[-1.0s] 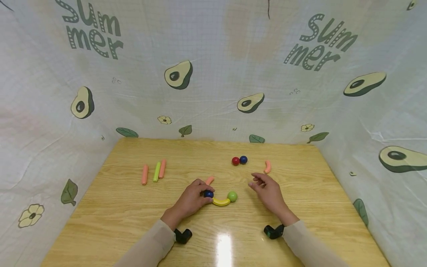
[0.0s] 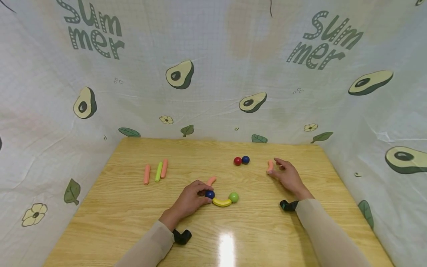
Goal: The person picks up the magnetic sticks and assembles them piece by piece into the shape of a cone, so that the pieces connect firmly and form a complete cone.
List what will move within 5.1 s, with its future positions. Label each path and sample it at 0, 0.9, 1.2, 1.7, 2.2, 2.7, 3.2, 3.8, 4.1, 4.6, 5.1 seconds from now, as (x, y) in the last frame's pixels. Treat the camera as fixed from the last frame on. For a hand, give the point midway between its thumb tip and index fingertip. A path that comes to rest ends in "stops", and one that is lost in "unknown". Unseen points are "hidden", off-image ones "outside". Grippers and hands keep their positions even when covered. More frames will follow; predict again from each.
curved pink magnetic stick: (271, 167) (271, 167) (270, 167) (269, 168) (270, 168) (270, 168) (268, 171) (247, 183) (243, 186) (241, 187) (239, 187)
right hand: (275, 166) (271, 167) (271, 167) (269, 169) (270, 168) (270, 169) (268, 172) (245, 186) (241, 189) stops

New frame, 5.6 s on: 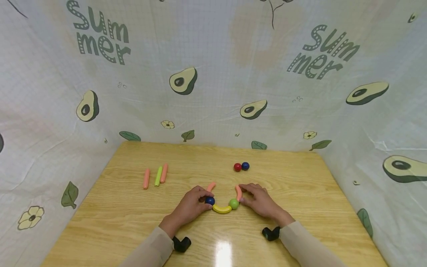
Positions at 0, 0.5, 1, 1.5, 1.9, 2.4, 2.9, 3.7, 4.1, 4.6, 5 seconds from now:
left hand: (214, 204) (210, 195) (210, 189) (213, 190) stops
right hand: (240, 194) (240, 193) (237, 194) (233, 193) (230, 193) (231, 193) (230, 193) (237, 183) (249, 167) stops

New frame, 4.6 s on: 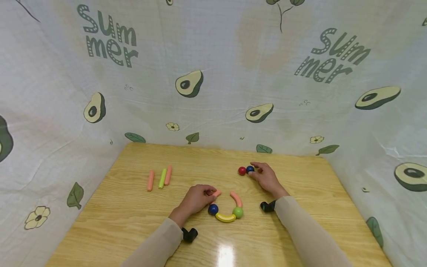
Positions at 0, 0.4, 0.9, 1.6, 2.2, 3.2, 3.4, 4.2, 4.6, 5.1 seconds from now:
blue magnetic ball: (250, 170) (251, 170) (253, 169) (239, 178) (227, 189) (226, 191) stops
left hand: (218, 196) (218, 197) (218, 197) (217, 197) (218, 197) (218, 197) (218, 197) (218, 196) (218, 214) (218, 215)
right hand: (253, 169) (253, 170) (254, 170) (240, 180) (227, 191) (226, 193) (227, 192) (233, 197) (238, 211) (238, 213)

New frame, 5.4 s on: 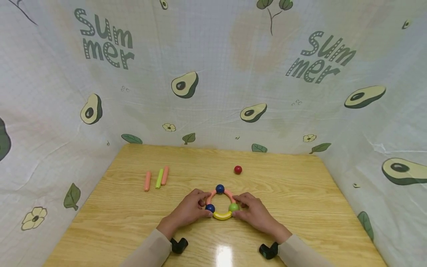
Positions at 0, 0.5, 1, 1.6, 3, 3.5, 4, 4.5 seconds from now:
curved pink magnetic stick: (230, 195) (229, 194) (228, 191) (227, 190) (223, 189) stops
blue magnetic ball: (220, 189) (219, 189) (216, 187) (215, 188) (210, 189) stops
green magnetic ball: (234, 208) (234, 207) (234, 202) (235, 200) (231, 196) stops
left hand: (213, 205) (213, 206) (214, 212) (210, 200) (146, 172) (146, 180) (146, 182) (142, 178)
right hand: (233, 207) (233, 206) (236, 204) (236, 201) (233, 199) stops

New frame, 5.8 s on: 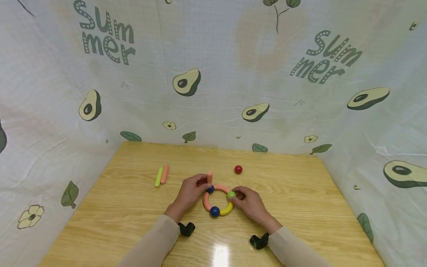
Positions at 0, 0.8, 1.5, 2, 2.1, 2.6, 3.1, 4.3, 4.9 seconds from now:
curved pink magnetic stick: (223, 188) (224, 189) (224, 189) (225, 189) (226, 190) (230, 195) (231, 197) (232, 203) (232, 203)
curved pink magnetic stick: (206, 201) (206, 201) (206, 201) (207, 195) (207, 194) (211, 190) (212, 190) (216, 189) (215, 188)
blue magnetic ball: (210, 189) (212, 190) (211, 189) (213, 187) (214, 187) (221, 188) (223, 188) (227, 189) (227, 190)
blue magnetic ball: (214, 211) (213, 212) (212, 211) (211, 209) (210, 209) (206, 203) (205, 201) (207, 196) (207, 196)
green magnetic ball: (231, 196) (232, 198) (231, 198) (232, 199) (232, 200) (230, 209) (229, 210) (225, 213) (225, 212)
curved yellow magnetic stick: (227, 211) (226, 211) (226, 211) (225, 212) (224, 212) (216, 213) (215, 213) (212, 210) (211, 209)
straight pink magnetic stick: (209, 179) (213, 181) (213, 181) (215, 179) (216, 178) (223, 179) (225, 180) (230, 182) (231, 181)
left hand: (212, 183) (215, 188) (212, 195) (213, 211) (212, 211) (209, 204) (208, 203) (209, 198) (208, 198)
right hand: (232, 198) (231, 199) (231, 200) (232, 201) (232, 202) (233, 207) (234, 206) (230, 191) (229, 191)

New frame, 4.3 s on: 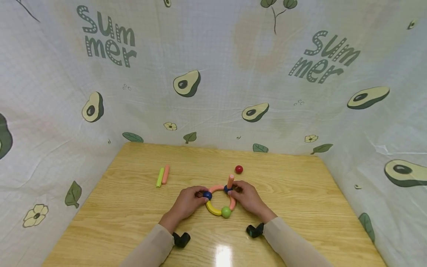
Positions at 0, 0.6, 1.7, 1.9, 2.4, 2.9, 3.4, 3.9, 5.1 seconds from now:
straight lime green magnetic stick: (160, 177) (160, 177) (161, 175) (161, 175) (158, 175) (157, 175) (154, 168) (167, 169) (207, 186)
left hand: (209, 197) (209, 197) (173, 176) (162, 175) (155, 178) (153, 177) (151, 173) (167, 173) (209, 191)

